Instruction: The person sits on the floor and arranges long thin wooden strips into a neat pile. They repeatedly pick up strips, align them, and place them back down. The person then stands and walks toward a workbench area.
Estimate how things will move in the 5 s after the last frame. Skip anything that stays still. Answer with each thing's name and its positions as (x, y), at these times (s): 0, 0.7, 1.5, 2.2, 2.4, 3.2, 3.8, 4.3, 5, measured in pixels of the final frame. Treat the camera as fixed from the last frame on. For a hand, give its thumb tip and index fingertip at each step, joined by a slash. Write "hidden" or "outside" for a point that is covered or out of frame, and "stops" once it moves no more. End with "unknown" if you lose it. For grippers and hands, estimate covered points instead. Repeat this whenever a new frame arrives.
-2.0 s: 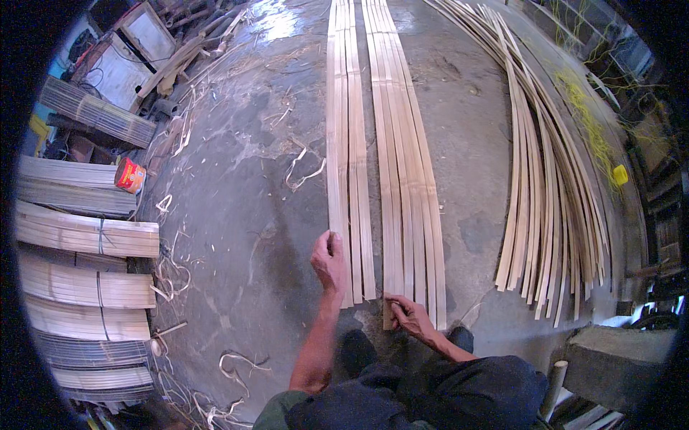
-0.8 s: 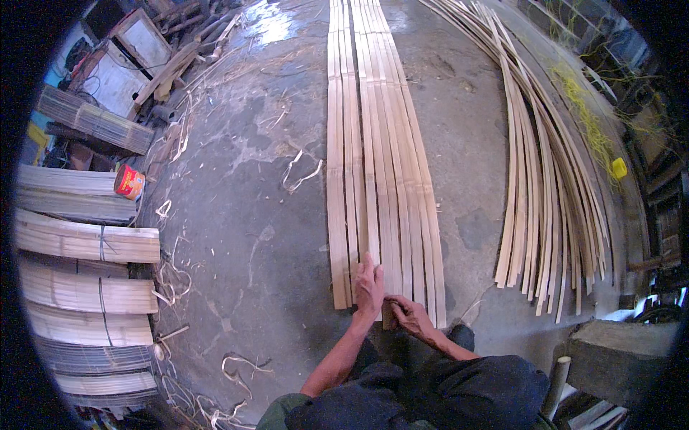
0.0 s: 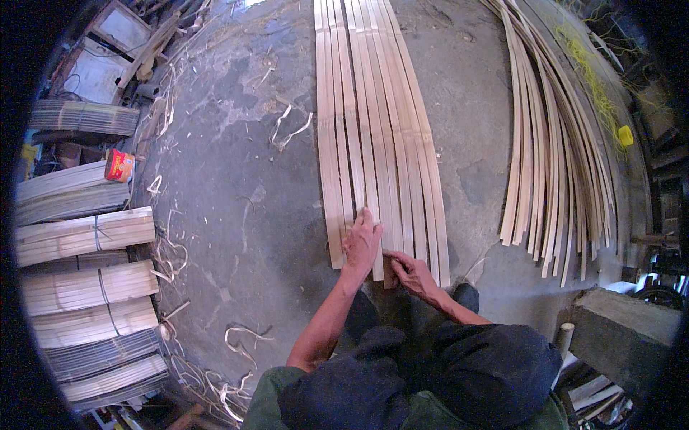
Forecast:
long thin wooden strip: (365, 134) (413, 119) (429, 122) (432, 133) (436, 141) (442, 126) (370, 126) (359, 132) (363, 130)
left hand: (379, 226)/(365, 208) (419, 219)/(413, 204) (431, 242)/(429, 217) (432, 243)/(431, 218) (431, 243)/(434, 219) (440, 226)/(436, 210) (375, 196)/(379, 197) (367, 201)/(370, 209) (377, 206)/(356, 189)
right hand: (393, 261)/(387, 252) (430, 247)/(423, 231) (438, 250)/(446, 230) (439, 256)/(450, 234) (441, 259)/(450, 238) (454, 272)/(464, 253) (381, 268)/(382, 240) (376, 276)/(378, 247) (375, 278)/(380, 244)

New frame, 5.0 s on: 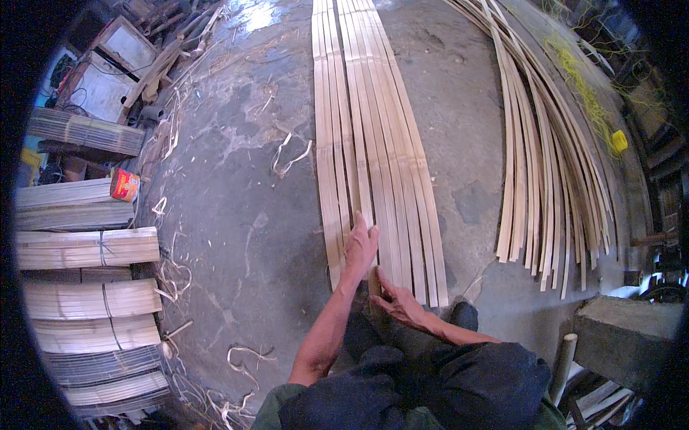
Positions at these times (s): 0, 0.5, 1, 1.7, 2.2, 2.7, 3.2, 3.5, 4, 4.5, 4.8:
long thin wooden strip: (361, 156) (360, 158) (357, 148) (442, 148) (453, 151) stops
long thin wooden strip: (349, 156) (349, 156) (349, 156) (349, 156) (349, 158) (355, 151) (360, 152) (359, 148) stops
left hand: (376, 229)/(355, 213) (375, 235)/(354, 213) (369, 218)/(364, 216) (402, 227)/(390, 211) (364, 235)/(350, 223) (371, 232)/(354, 215) (378, 247)/(362, 230) (377, 246)/(361, 230) (378, 245)/(363, 236) stops
right hand: (375, 298)/(379, 266) (379, 296)/(379, 265) (377, 300)/(381, 266) (451, 253)/(458, 238) (471, 252)/(479, 238) (471, 258)/(481, 243) (471, 259)/(480, 243) (470, 259)/(479, 243) (469, 259)/(480, 242) (470, 258)/(480, 241) (469, 253)/(476, 239)

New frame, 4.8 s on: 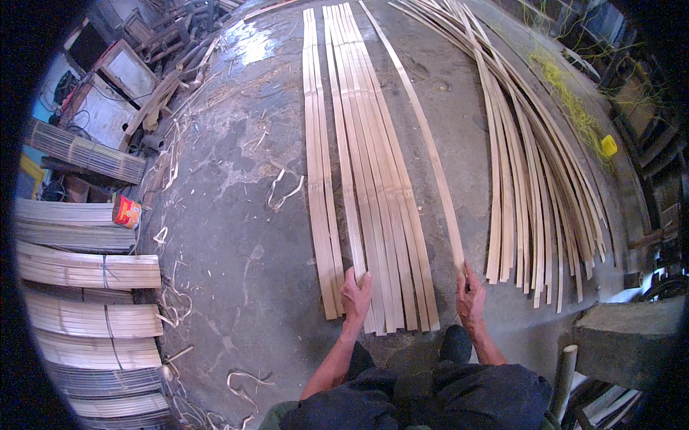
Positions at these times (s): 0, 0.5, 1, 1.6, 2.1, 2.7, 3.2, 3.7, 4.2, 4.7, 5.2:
long thin wooden strip: (439, 174) (415, 177) (426, 177) (429, 172) (429, 172) (429, 172) (429, 172) (429, 172) (429, 172) (434, 167) (426, 167)
long thin wooden strip: (347, 177) (347, 177) (347, 178) (353, 180) (413, 176) (418, 179) (419, 194) (424, 209) (421, 202) (412, 173) (412, 173)
left hand: (368, 274)/(355, 268) (368, 275)/(354, 267) (369, 275)/(353, 265) (374, 272)/(359, 259) (418, 270)/(412, 252) (422, 284)/(418, 260) (420, 286)/(417, 261) (422, 284)/(421, 259) (430, 284)/(432, 260) stops
right hand: (459, 277)/(466, 263) (436, 288)/(441, 272) (447, 285)/(454, 272) (436, 289)/(441, 271) (431, 284)/(438, 268) (438, 285)/(444, 268) (435, 288)/(443, 267) (435, 295)/(441, 274) (436, 298)/(441, 276) (460, 279)/(469, 267) (446, 296)/(457, 279)

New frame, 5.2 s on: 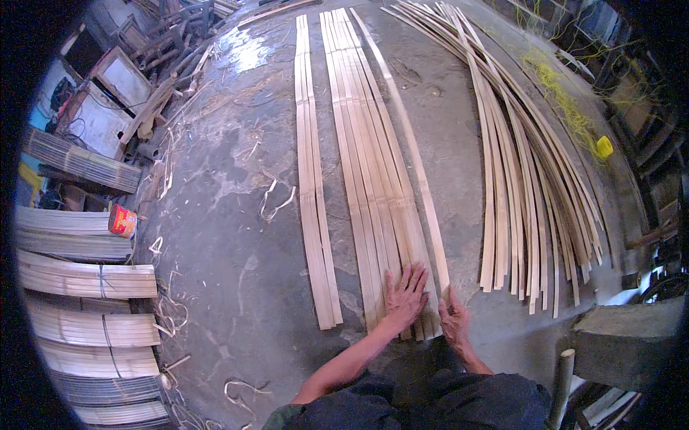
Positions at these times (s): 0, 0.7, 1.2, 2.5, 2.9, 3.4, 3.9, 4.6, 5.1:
long thin wooden strip: (419, 175) (414, 178) (411, 179) (415, 182) (419, 187) (429, 189) (433, 189) (439, 183) (433, 177)
long thin wooden strip: (404, 181) (404, 181) (404, 181) (407, 184) (411, 188) (419, 192) (423, 191) (430, 186) (428, 184)
left hand: (427, 293)/(426, 269) (429, 293)/(426, 270) (428, 292)/(424, 269) (429, 289)/(426, 273) (429, 289)/(425, 272) (445, 277)/(439, 270) (444, 275)/(437, 271) (451, 275)/(444, 277) (343, 278)/(330, 271)
right hand: (441, 304)/(452, 287) (437, 301)/(448, 284) (434, 304)/(444, 286) (435, 308)/(447, 287) (434, 305)/(445, 286) (450, 298)/(455, 283) (454, 294)/(460, 282) (464, 290)/(467, 279) (464, 288)/(464, 275)

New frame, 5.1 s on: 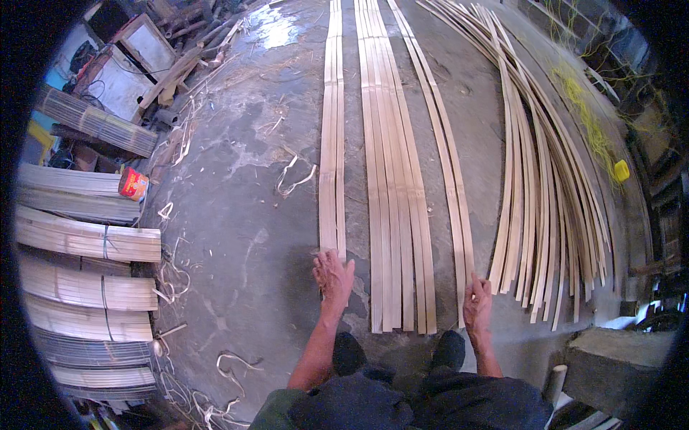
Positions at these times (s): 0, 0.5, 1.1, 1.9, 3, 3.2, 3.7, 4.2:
long thin wooden strip: (340, 172) (334, 173) (349, 174) (360, 173) (438, 184) stops
left hand: (351, 262)/(339, 253) (341, 262)/(335, 254) (351, 260)/(342, 247) (362, 264)/(354, 254) (444, 272)/(438, 271) (445, 273)/(437, 273) (447, 279)/(437, 283) (444, 274)/(435, 274)
right hand: (469, 287)/(471, 274) (424, 298)/(423, 285) (420, 304)/(419, 293) (420, 305)/(418, 295) (447, 299)/(451, 288) (447, 300)/(450, 292) (448, 306)/(449, 299) (446, 303)/(452, 291)

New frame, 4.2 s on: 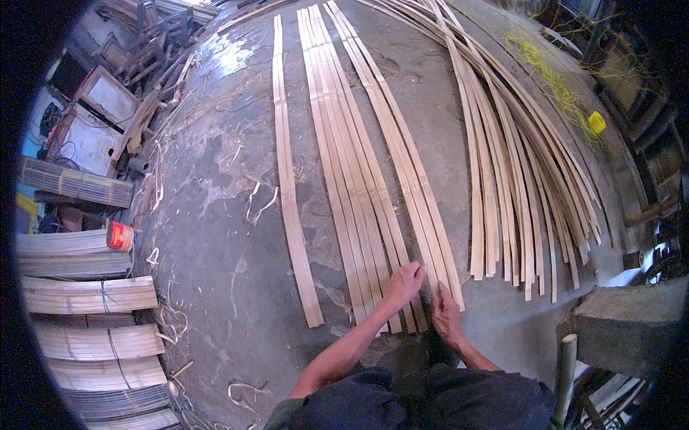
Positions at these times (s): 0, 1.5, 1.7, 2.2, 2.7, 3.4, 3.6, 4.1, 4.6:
long thin wooden strip: (419, 174) (419, 174) (419, 174) (419, 174) (428, 182) stops
long thin wooden strip: (403, 180) (408, 183) stops
left hand: (426, 269)/(417, 271) (429, 280)/(426, 252) (429, 279)/(425, 251) (429, 276)/(424, 247) (435, 272)/(436, 248) stops
right hand: (434, 297)/(438, 284) (441, 291)/(446, 275) (439, 292)/(443, 275) (442, 297)/(447, 274) (444, 294)/(447, 276) (445, 292)/(449, 273) (445, 290)/(449, 272) (445, 288)/(449, 269) (452, 287)/(455, 275)

